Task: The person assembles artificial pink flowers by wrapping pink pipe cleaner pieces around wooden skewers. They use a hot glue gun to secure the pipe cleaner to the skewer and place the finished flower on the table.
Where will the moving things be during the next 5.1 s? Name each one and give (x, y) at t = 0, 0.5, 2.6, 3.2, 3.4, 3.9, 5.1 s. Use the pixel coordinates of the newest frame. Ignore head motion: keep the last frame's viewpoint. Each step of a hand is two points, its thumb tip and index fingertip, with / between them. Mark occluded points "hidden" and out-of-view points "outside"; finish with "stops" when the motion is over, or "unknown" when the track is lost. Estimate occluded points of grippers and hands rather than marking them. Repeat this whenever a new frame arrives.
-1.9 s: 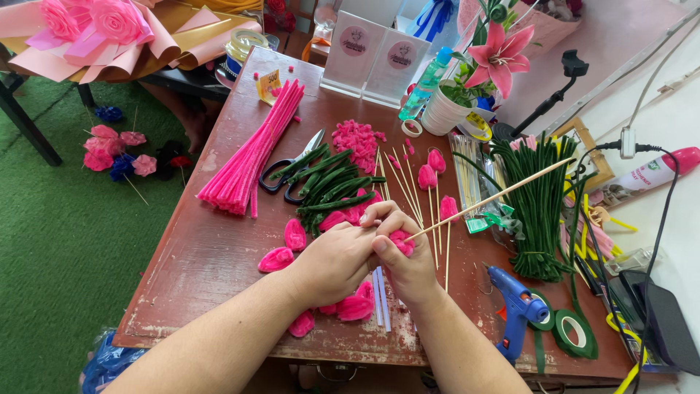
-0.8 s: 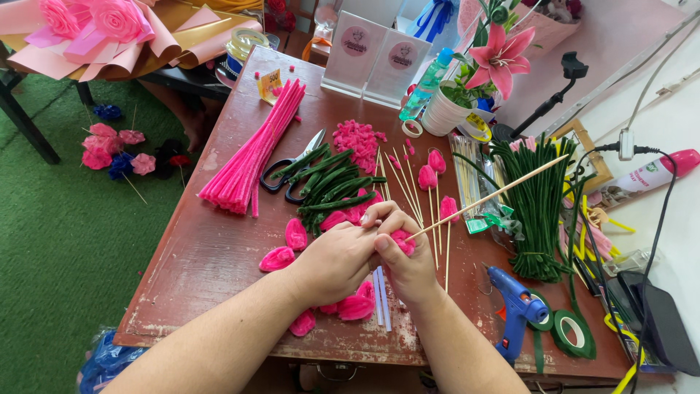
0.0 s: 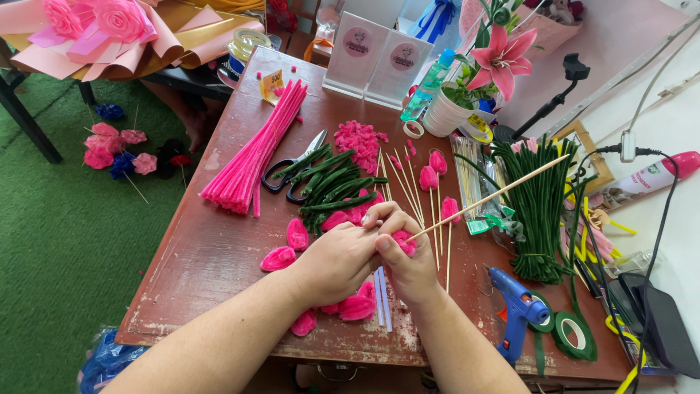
pink pipe cleaner flower on a wooden skewer: (404, 242) (405, 242) (375, 206) (383, 217) (387, 225) (395, 234) (398, 223)
left hand: (386, 258)/(379, 259) (388, 259)/(379, 259) (372, 221)/(369, 223) (368, 233)/(369, 218) (369, 234)/(379, 213) (373, 237)/(371, 236) (390, 247)/(379, 235)
right hand: (377, 235)/(382, 244) (377, 235)/(382, 246) (641, 272)/(635, 184) (346, 235)/(356, 183) (345, 237)/(353, 220) (364, 223)/(366, 240) (377, 222)/(378, 235)

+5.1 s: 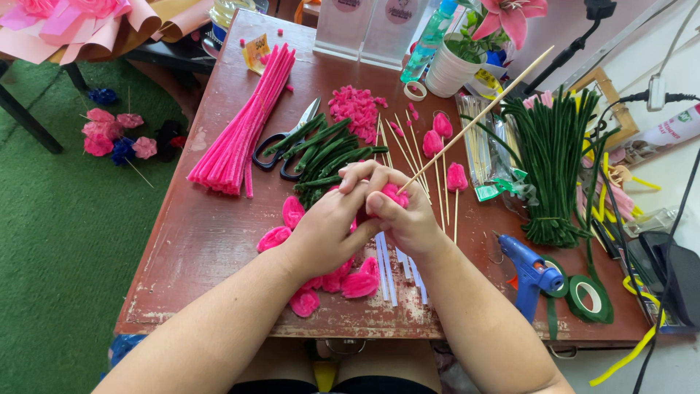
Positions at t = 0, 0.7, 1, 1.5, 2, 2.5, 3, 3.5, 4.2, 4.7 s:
pink pipe cleaner flower on a wooden skewer: (395, 196) (393, 195) (392, 195) (392, 194) (392, 195) (392, 195) (392, 194) (393, 195) (392, 198) (414, 178)
left hand: (388, 221)/(376, 209) (381, 216)/(367, 216) (381, 216)/(367, 216) (381, 215)/(369, 216) (383, 215)/(370, 214) (382, 216)/(370, 214) (382, 215)/(369, 214) (383, 215)/(370, 213) (381, 216)/(369, 214) (375, 210)/(359, 192)
right hand: (371, 196)/(374, 210) (366, 202)/(367, 208) (364, 200)/(367, 207) (364, 200)/(367, 206) (364, 199)/(367, 205) (363, 199)/(367, 205) (363, 199)/(367, 205) (363, 199)/(367, 205) (362, 200)/(367, 205) (385, 169)/(387, 182)

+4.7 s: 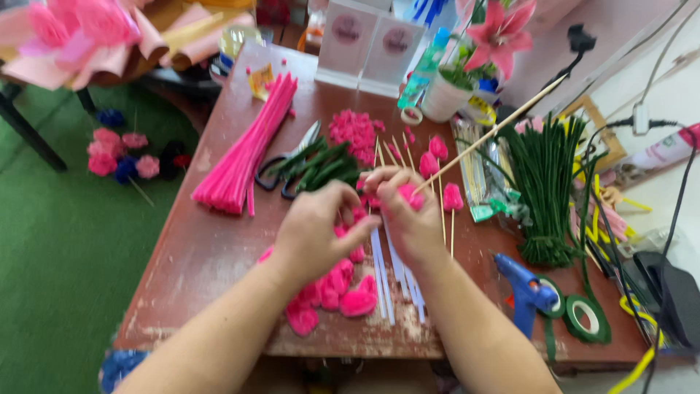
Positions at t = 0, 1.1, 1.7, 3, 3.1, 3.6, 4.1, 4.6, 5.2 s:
pink pipe cleaner flower on a wooden skewer: (410, 196) (389, 204) stops
left hand: (373, 226)/(357, 208) (372, 222)/(367, 221) (368, 220)/(373, 200) (372, 223)/(371, 220) stops
right hand: (382, 186)/(384, 199) (362, 212)/(365, 199) (345, 207)/(358, 206) (353, 199)/(362, 212) stops

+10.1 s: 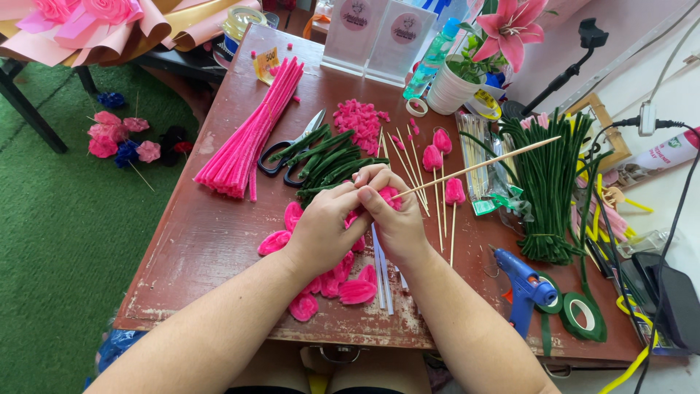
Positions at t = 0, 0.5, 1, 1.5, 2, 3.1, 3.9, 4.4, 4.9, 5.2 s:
pink pipe cleaner flower on a wooden skewer: (390, 198) (389, 198) (389, 197) (390, 197) (390, 197) (390, 194) (392, 194) (387, 196) (385, 194) (375, 186)
left hand: (373, 213)/(371, 212) (374, 212)/(371, 212) (373, 212)/(370, 212) (374, 212)/(370, 212) (372, 210)/(370, 211) (379, 208)/(375, 206) (378, 205)/(373, 204) (382, 216)/(373, 206) (381, 207)/(369, 208) (372, 197)/(370, 195)
right hand: (359, 188)/(367, 202) (358, 188)/(366, 202) (358, 188)/(366, 202) (358, 188)/(366, 202) (359, 188)/(366, 201) (366, 187)/(367, 197) (371, 188)/(371, 197) (369, 191)/(367, 202) (371, 192)/(365, 188) (373, 195)/(365, 170)

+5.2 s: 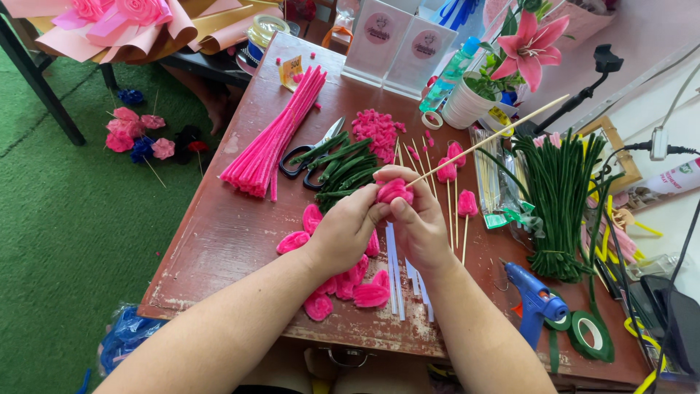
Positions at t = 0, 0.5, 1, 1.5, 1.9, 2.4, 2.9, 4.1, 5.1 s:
left hand: (393, 203)/(390, 201) (382, 205)/(388, 193) (379, 218)/(387, 201) stops
right hand: (395, 201)/(387, 176) (378, 206)/(370, 175) (376, 207)/(372, 192) (376, 211)/(373, 193) (380, 206)/(374, 195) stops

